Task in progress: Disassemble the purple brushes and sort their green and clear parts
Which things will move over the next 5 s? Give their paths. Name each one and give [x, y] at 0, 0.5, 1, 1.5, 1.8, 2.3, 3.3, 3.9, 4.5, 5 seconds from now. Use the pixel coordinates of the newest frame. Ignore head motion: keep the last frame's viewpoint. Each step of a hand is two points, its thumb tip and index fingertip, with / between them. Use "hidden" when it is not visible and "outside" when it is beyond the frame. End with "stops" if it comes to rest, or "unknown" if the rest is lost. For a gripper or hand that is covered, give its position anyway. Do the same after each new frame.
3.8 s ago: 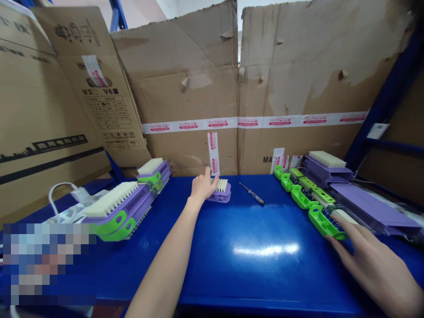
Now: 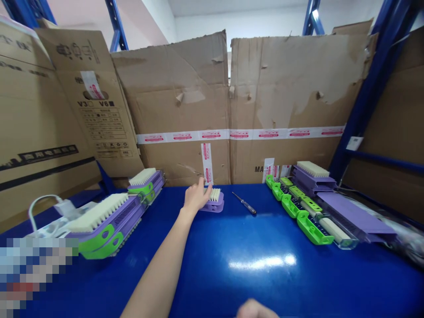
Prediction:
purple brush with white bristles: [213, 201] [212, 201] [212, 202] [211, 200] [211, 200] [201, 195] [195, 196] stops
light green slotted insert: hidden hidden hidden hidden hidden [235, 172] [231, 181] [242, 198] [248, 179] [326, 209]
left hand: [210, 185]/[205, 183] [210, 185]/[205, 184] [211, 185]/[206, 185] [211, 185]/[206, 184] [210, 185]/[205, 185] [205, 181]/[200, 178] [220, 194]/[223, 182] [233, 198]/[231, 196] [221, 179]/[219, 182] [218, 181]/[217, 181]

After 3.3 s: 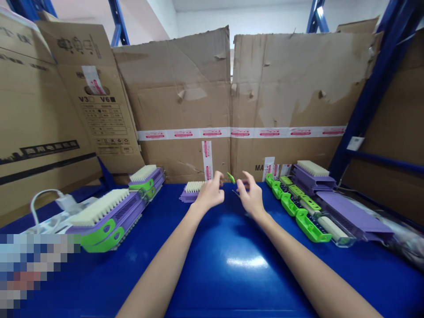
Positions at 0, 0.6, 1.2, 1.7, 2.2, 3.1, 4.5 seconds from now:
light green slotted insert: [232, 178] [242, 195] [249, 176] [325, 207] [326, 215] [332, 221] [325, 217]
left hand: [220, 191]/[224, 180] [233, 195]/[231, 193] [221, 177]/[219, 180] [219, 179]/[217, 178] [220, 179]/[218, 179] [249, 196]/[252, 187] [223, 183]/[223, 178]
right hand: [238, 182]/[239, 174] [238, 185]/[236, 188] [244, 174]/[247, 168] [314, 206]/[321, 202] [322, 210]/[323, 200] [256, 215]/[250, 208] [315, 210]/[319, 209]

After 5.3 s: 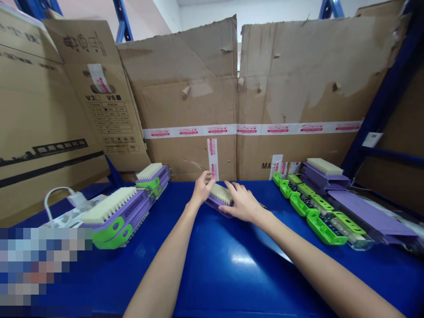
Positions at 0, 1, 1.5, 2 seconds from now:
purple brush with white bristles: [220, 198] hidden hidden [268, 211]
left hand: [215, 179]/[214, 175] [203, 179]/[202, 183] stops

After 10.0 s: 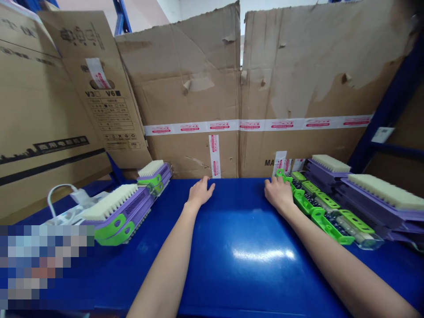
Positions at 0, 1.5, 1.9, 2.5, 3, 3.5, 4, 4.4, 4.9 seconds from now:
purple brush with green end: [154, 172] [158, 171] [186, 177] [234, 188] [235, 187] [229, 193] [224, 191] [222, 189] [216, 188]
clear plastic cap: hidden hidden hidden [252, 188] [252, 192] [243, 197] [254, 194] [247, 191] [249, 188]
left hand: [214, 184]/[210, 181] [169, 168]/[147, 162] unknown
right hand: [269, 186]/[269, 185] [254, 187]/[256, 182] [256, 188]/[258, 183] [255, 183]/[255, 176] [244, 199]/[248, 178] [235, 208]/[234, 182] [249, 200]/[244, 182] [243, 194]/[245, 186] [248, 193]/[250, 177]

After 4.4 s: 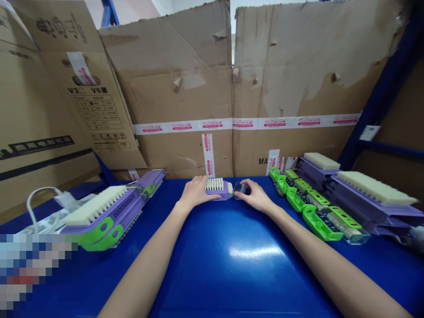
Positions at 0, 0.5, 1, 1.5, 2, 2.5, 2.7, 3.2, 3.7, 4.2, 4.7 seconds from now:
purple brush with green end: [215, 188] [209, 188] [210, 187] [210, 188] [210, 188] [210, 188] [208, 190] [209, 183] [211, 185] [207, 185] [207, 185]
small dark screwdriver: hidden hidden hidden hidden hidden hidden [259, 184] [253, 178] [243, 182] [237, 185] [234, 184]
left hand: [221, 197]/[208, 183] [215, 196]/[203, 181] [218, 195]/[211, 178] [219, 195]/[208, 178] [218, 196]/[207, 181] [219, 199]/[206, 182] [216, 199]/[206, 179] [211, 194]/[211, 174] [223, 189]/[214, 175] [227, 182]/[225, 177] [226, 182]/[226, 178]
right hand: [236, 193]/[239, 185] [242, 192]/[243, 176] [255, 182]/[256, 178] [255, 183]/[254, 182] [259, 187]/[254, 183] [262, 189]/[258, 182] [263, 189]/[259, 182] [258, 183]/[253, 174] [247, 187]/[240, 181] [243, 189]/[236, 185] [240, 193]/[233, 184]

